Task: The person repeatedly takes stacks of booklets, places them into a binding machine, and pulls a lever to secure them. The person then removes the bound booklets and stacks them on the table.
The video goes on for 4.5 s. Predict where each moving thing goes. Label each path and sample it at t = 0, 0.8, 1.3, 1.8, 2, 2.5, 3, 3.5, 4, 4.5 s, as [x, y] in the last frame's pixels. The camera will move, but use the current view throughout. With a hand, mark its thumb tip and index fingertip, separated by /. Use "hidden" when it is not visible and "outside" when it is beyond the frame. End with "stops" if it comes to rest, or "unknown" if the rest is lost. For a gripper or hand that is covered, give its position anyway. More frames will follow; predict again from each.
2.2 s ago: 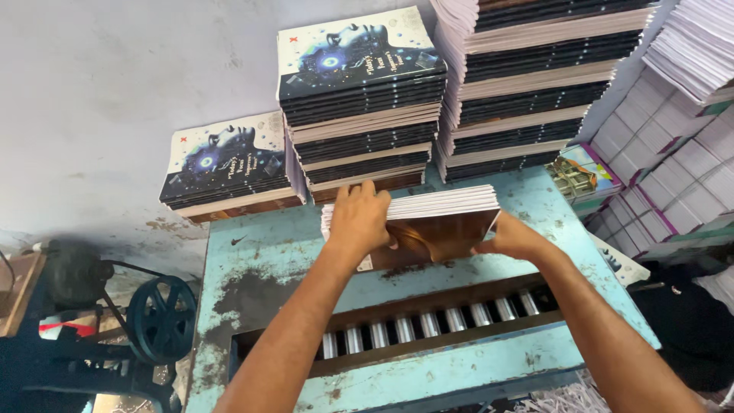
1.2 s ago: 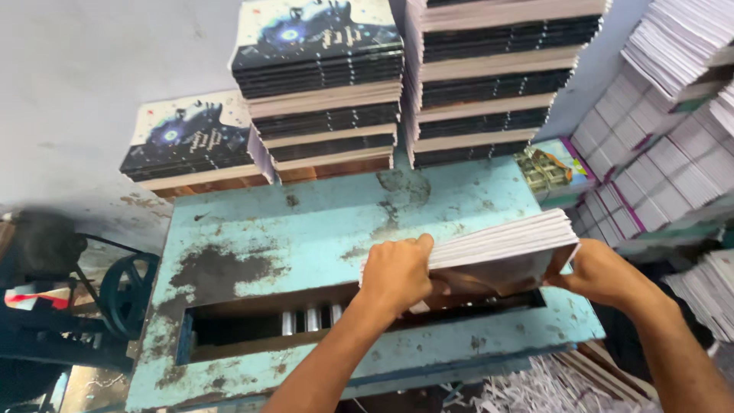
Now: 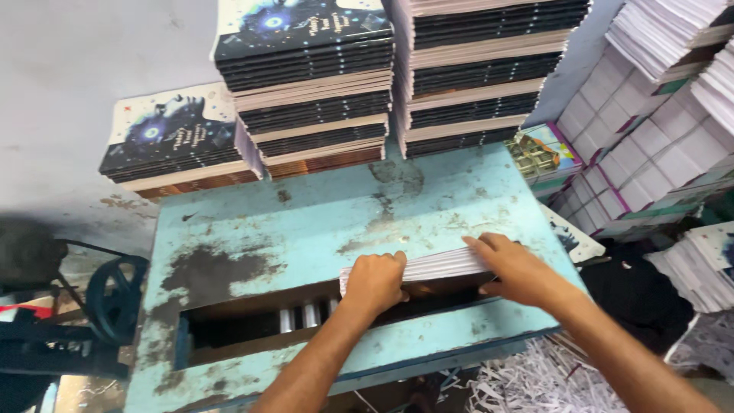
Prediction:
stack of brown-covered booklets: [422, 279] [358, 297] [365, 297] [368, 293] [370, 293] [370, 292] [365, 295] stops
left hand: [406, 298]/[395, 269] [344, 317]/[332, 291] [349, 316]/[337, 290] stops
right hand: [486, 292]/[465, 237] [422, 305]/[429, 264] [450, 380]/[452, 379] [399, 387]/[397, 378] [399, 390]/[396, 377] [393, 390]/[390, 382] [373, 387]/[367, 377] [372, 312]/[369, 261] [360, 310]/[375, 276] [368, 312]/[380, 285]

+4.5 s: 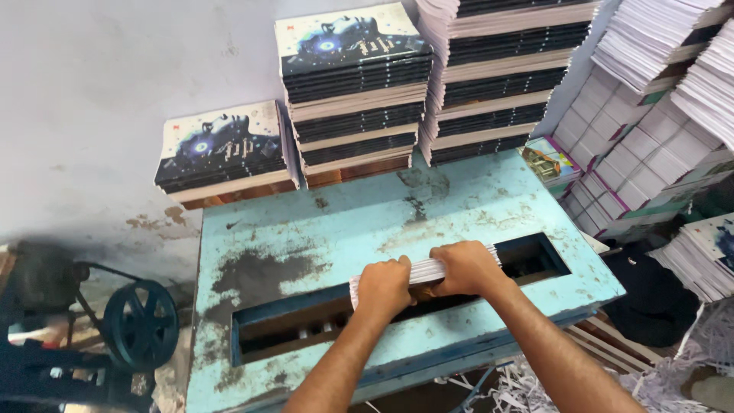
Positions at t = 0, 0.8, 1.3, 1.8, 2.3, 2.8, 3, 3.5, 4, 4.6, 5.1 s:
left hand: [413, 301]/[402, 273] [424, 303]/[408, 275] stops
right hand: [432, 291]/[440, 266] [447, 291]/[444, 260] [451, 296]/[444, 262] stops

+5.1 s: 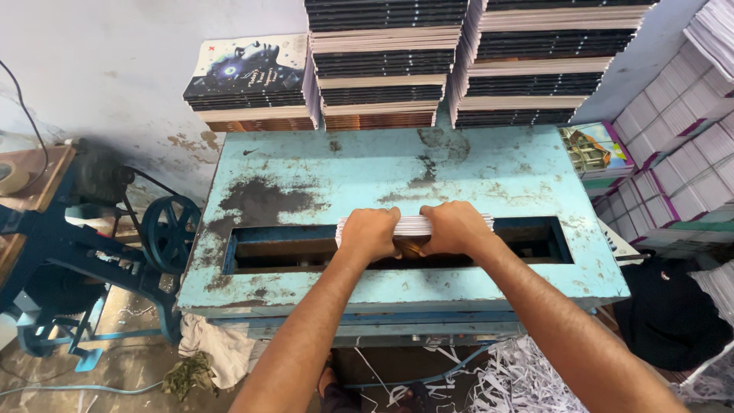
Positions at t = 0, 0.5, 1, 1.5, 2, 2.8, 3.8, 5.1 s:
stack of brown-covered booklets: [413, 233] [413, 234] [412, 233] [412, 234] [411, 233] [412, 234] [410, 234] [395, 225]
left hand: [398, 257]/[389, 225] [398, 257]/[389, 225] [398, 257]/[388, 226] [398, 257]/[388, 226] [396, 258]/[387, 226] [397, 258]/[388, 225] [396, 257]/[387, 226] [394, 227]/[389, 229]
right hand: [425, 253]/[430, 223] [425, 253]/[430, 223] [425, 254]/[429, 223] [425, 254]/[430, 223] [424, 253]/[429, 223] [424, 254]/[430, 224] [423, 254]/[428, 224] [421, 249]/[411, 220]

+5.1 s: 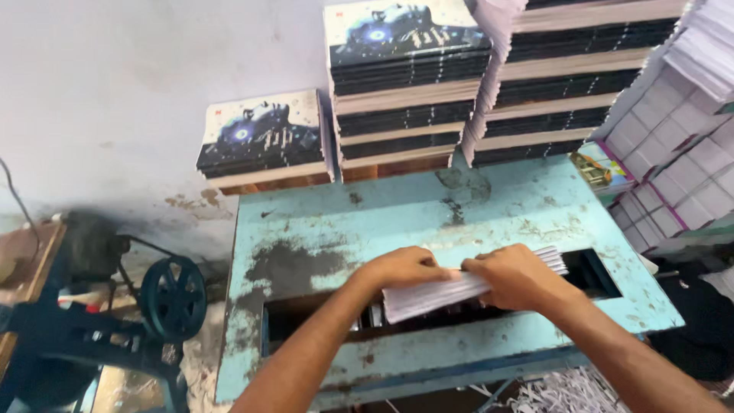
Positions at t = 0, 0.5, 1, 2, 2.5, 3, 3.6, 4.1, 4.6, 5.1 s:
stack of brown-covered booklets: [470, 287] [452, 277] [401, 269] [256, 173] [265, 118] [262, 114] [255, 117] stops
stack of blue-and-white booklets: [405, 41] [405, 41] [405, 41] [405, 41] [405, 41] [405, 41] [405, 41] [405, 41] [401, 45] [391, 55]
left hand: [455, 282]/[437, 277] [418, 235]/[436, 254] [362, 246]/[374, 252] [121, 140]/[128, 144] [151, 223]/[158, 226] [169, 239]/[177, 243] [254, 218]/[261, 226] [325, 163]/[329, 165] [334, 75]/[320, 80] [316, 60]/[321, 78]
right hand: [485, 301]/[468, 270] [493, 270]/[450, 254] [438, 280]/[439, 258] [278, 197]/[285, 186] [261, 128]/[269, 133] [252, 130]/[270, 139] [371, 161]/[368, 166] [486, 105]/[498, 79] [475, 111]/[476, 86] [492, 60]/[471, 94]

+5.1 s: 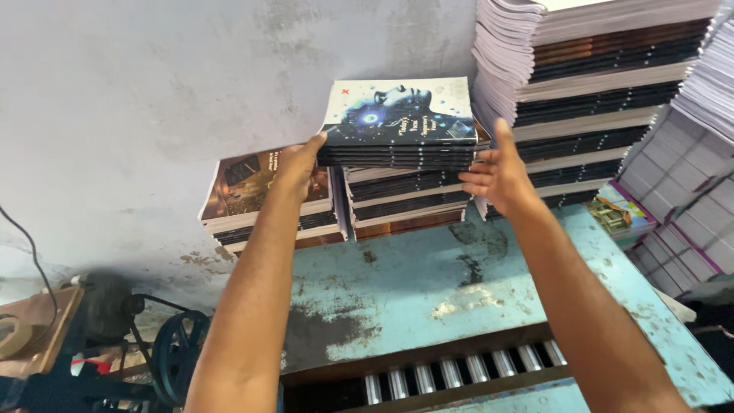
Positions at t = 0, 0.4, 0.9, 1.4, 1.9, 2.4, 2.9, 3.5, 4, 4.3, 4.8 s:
stack of blue-and-white booklets: [398, 122] [404, 161] [437, 250] [452, 274] [455, 273] [445, 263] [447, 275] [537, 326] [557, 323] [532, 326] [534, 335]
left hand: [324, 135]/[329, 149] [339, 196]/[342, 197] [379, 298]/[378, 278] [384, 292]/[391, 278] [431, 302]/[397, 255] [430, 274]/[428, 223] [426, 282]/[422, 267] [505, 359]/[499, 338] [526, 360]/[512, 340] [505, 363]/[494, 344] [494, 356]/[490, 338]
right hand: [500, 129]/[480, 158] [488, 157]/[478, 162] [499, 270]/[491, 257] [500, 273]/[496, 254] [499, 272]/[492, 257] [501, 273]/[488, 255] [513, 289]/[502, 267] [603, 348]/[593, 318] [634, 338]/[621, 309] [614, 341]/[600, 313] [601, 349]/[594, 280]

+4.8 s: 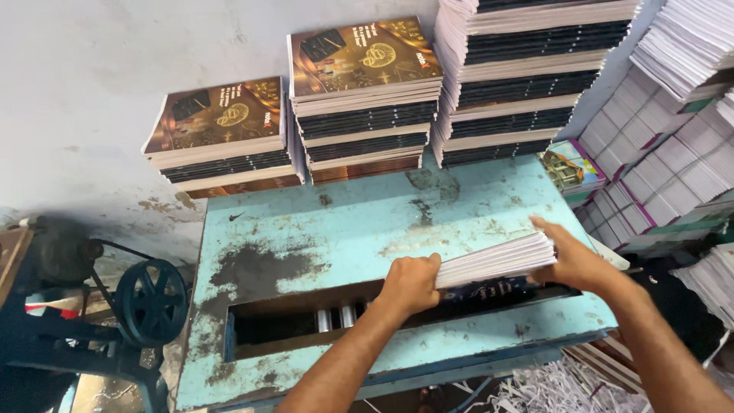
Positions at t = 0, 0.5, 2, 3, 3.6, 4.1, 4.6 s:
stack of blue-and-white booklets: [476, 271] [463, 272] [427, 285] stops
left hand: [434, 285]/[432, 269] [431, 284]/[430, 268] [398, 293]/[398, 276] [395, 296]/[391, 279] [396, 303]/[388, 282] stops
right hand: [530, 278]/[530, 217] [515, 274]/[501, 240] [478, 294]/[473, 264] [503, 316]/[516, 309] [438, 394]/[437, 384] [437, 391]/[433, 379] [428, 400]/[426, 383]

